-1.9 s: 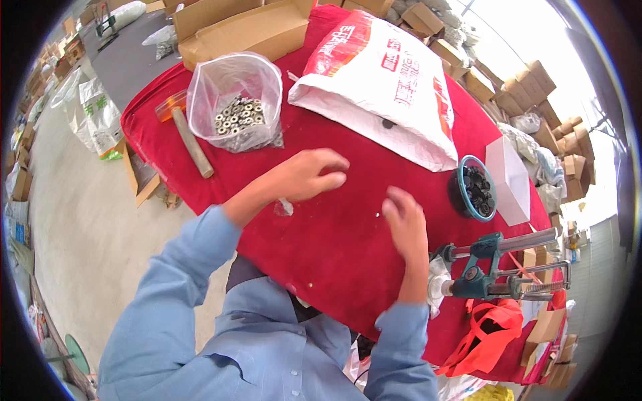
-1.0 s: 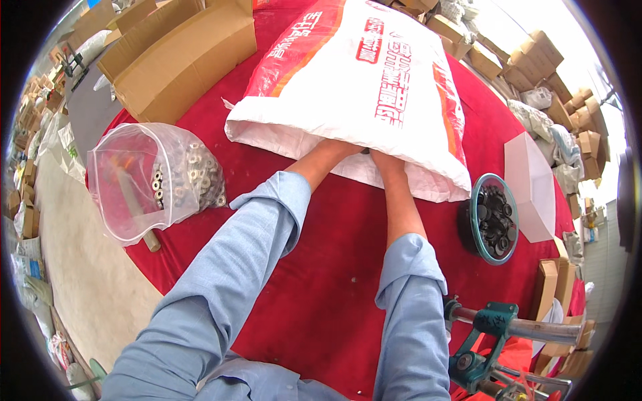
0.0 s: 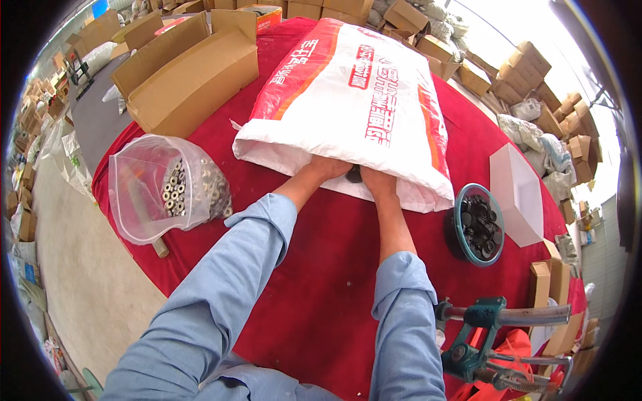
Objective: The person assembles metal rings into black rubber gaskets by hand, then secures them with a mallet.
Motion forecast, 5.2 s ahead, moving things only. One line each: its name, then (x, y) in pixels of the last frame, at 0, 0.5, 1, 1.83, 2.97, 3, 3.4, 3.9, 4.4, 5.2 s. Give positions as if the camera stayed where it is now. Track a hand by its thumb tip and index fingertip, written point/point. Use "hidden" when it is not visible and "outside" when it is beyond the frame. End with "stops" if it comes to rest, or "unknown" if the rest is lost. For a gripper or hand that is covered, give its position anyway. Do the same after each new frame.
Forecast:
bunch of black rubber gaskets: (354, 173) (350, 204) (343, 270) (324, 290) (327, 286) stops
left hand: (364, 153)/(362, 134) (351, 196)/(352, 184) (343, 282)/(354, 252) (312, 292)/(327, 263) (335, 269)/(342, 252) (335, 269)/(342, 253) (307, 229)/(310, 219) (286, 232)/(283, 222) (302, 251)/(314, 233) (307, 257)/(315, 245)
right hand: (358, 151)/(366, 138) (354, 197)/(360, 181) (352, 277)/(368, 251) (331, 302)/(367, 272) (374, 281)/(377, 268) (376, 281)/(379, 269) (397, 242)/(404, 237) (390, 249)/(392, 238) (384, 218)/(386, 200) (403, 231)/(402, 216)

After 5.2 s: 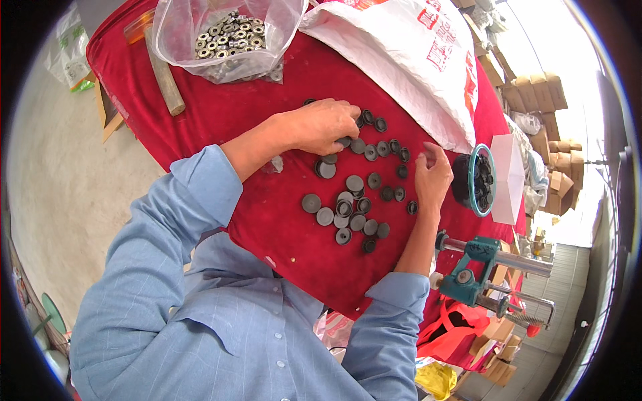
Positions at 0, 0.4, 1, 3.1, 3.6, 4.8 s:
left hand: (337, 150)/(348, 139) (344, 132)/(343, 129) (325, 167)/(335, 155) (335, 202)/(342, 198) (313, 211)/(326, 199) (333, 197)/(343, 192)
right hand: (425, 156)/(427, 143) (357, 151)/(362, 135) (346, 187)/(354, 172) (346, 227)/(355, 212) (381, 253)/(388, 248) (363, 239)/(376, 230)

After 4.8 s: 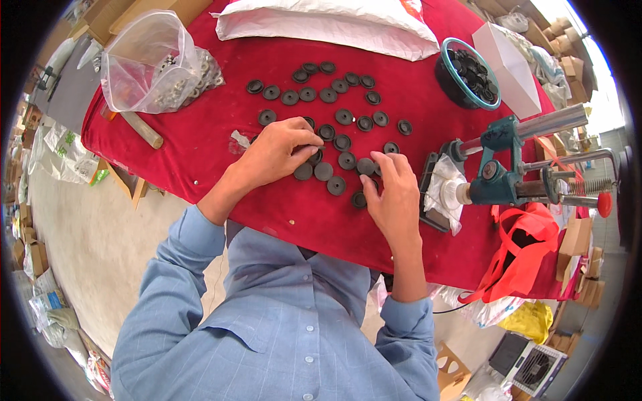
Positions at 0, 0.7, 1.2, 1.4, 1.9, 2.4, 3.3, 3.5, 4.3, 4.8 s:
bunch of black rubber gaskets: (331, 128) (331, 128) (331, 128) (331, 128) (331, 128) (328, 135) (326, 134) (327, 135) (332, 144) (331, 139)
black rubber gasket: hidden (324, 175) (319, 191) (310, 204) stops
black rubber gasket: hidden hidden hidden hidden hidden hidden (266, 150) (266, 150) (269, 159) (265, 122)
left hand: (313, 150)/(320, 141) (267, 173)/(271, 155) (284, 167)/(288, 155) (280, 163)/(284, 155) (258, 171)/(253, 149) (287, 167)/(272, 121) (312, 103)/(313, 66) (321, 107)/(329, 72) (267, 170)/(266, 149) (264, 120)/(263, 114)
right hand: (367, 181)/(373, 165) (360, 150)/(367, 136) (317, 199)/(322, 186) (309, 195)/(313, 178) (291, 187)/(302, 180) (383, 161)/(408, 136) (338, 89)/(348, 67) (336, 97)/(342, 72) (331, 82)/(331, 65) (395, 107)/(398, 93)

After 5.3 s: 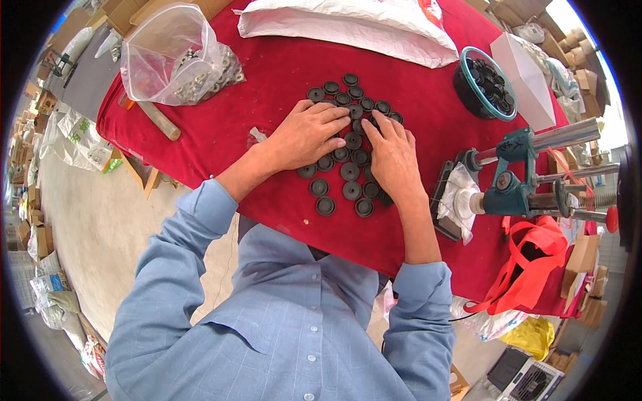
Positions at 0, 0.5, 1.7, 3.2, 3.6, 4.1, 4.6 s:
clear plastic bag of metal rings: (179, 58) (179, 58) (179, 58) (179, 58) (178, 64) (176, 41) (176, 39)
left hand: (338, 141)/(345, 121) (338, 132)/(346, 111) (354, 117)/(363, 87) (181, 81)/(174, 69) (141, 41)/(130, 41) outside outside
right hand: (378, 144)/(368, 121) (392, 124)/(381, 101) (416, 131)/(414, 110) (350, 218)/(357, 208) (353, 214)/(356, 207) (358, 212)/(359, 205) (360, 214)/(360, 207)

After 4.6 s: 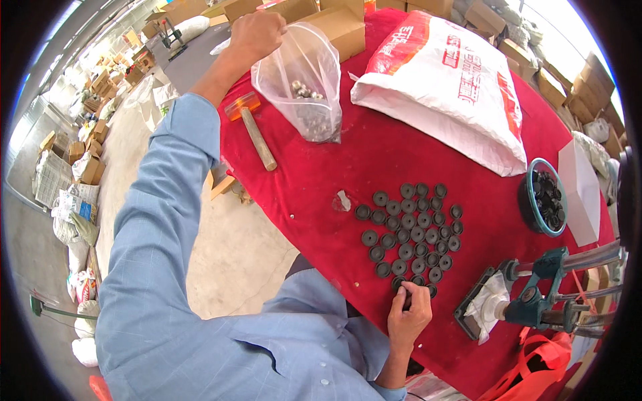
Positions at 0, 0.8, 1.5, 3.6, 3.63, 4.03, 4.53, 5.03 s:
clear plastic bag of metal rings: (300, 85) (301, 107) stops
handful of metal rings: hidden hidden hidden (359, 284) (358, 283) (342, 277) stops
metal bearing ring: hidden hidden hidden (364, 298) (372, 298) (402, 270) stops
left hand: (286, 32)/(284, 30) (290, 108)/(290, 101) (307, 106)/(303, 99) (356, 254)/(371, 264) (355, 254)/(370, 263) (343, 251)/(356, 261) (344, 253)/(357, 263) (346, 253)/(365, 261)
right hand: (403, 293)/(405, 287) (405, 295)/(409, 288) (400, 294)/(407, 286) (358, 302)/(374, 291) (365, 300)/(380, 290) (397, 274)/(405, 267) (397, 278)/(401, 269) (395, 293)/(401, 271)

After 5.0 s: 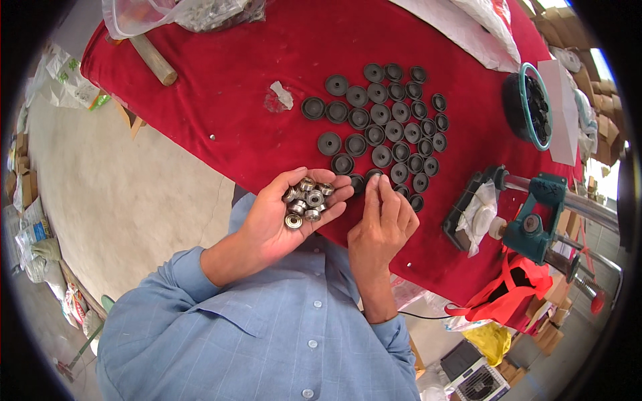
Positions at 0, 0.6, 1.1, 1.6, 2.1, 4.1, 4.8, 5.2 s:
left hand: (299, 168)/(329, 176) (306, 171)/(337, 171) (306, 176)/(339, 179) (308, 178)/(342, 182) (310, 173)/(344, 174) (305, 174)/(341, 184) unknown
right hand: (371, 207)/(376, 179) (340, 199)/(343, 181) (405, 182)/(412, 173) (398, 197)/(399, 176) (394, 196)/(403, 174) (415, 212)/(418, 187) (393, 206)/(395, 175) (397, 204)/(398, 178)

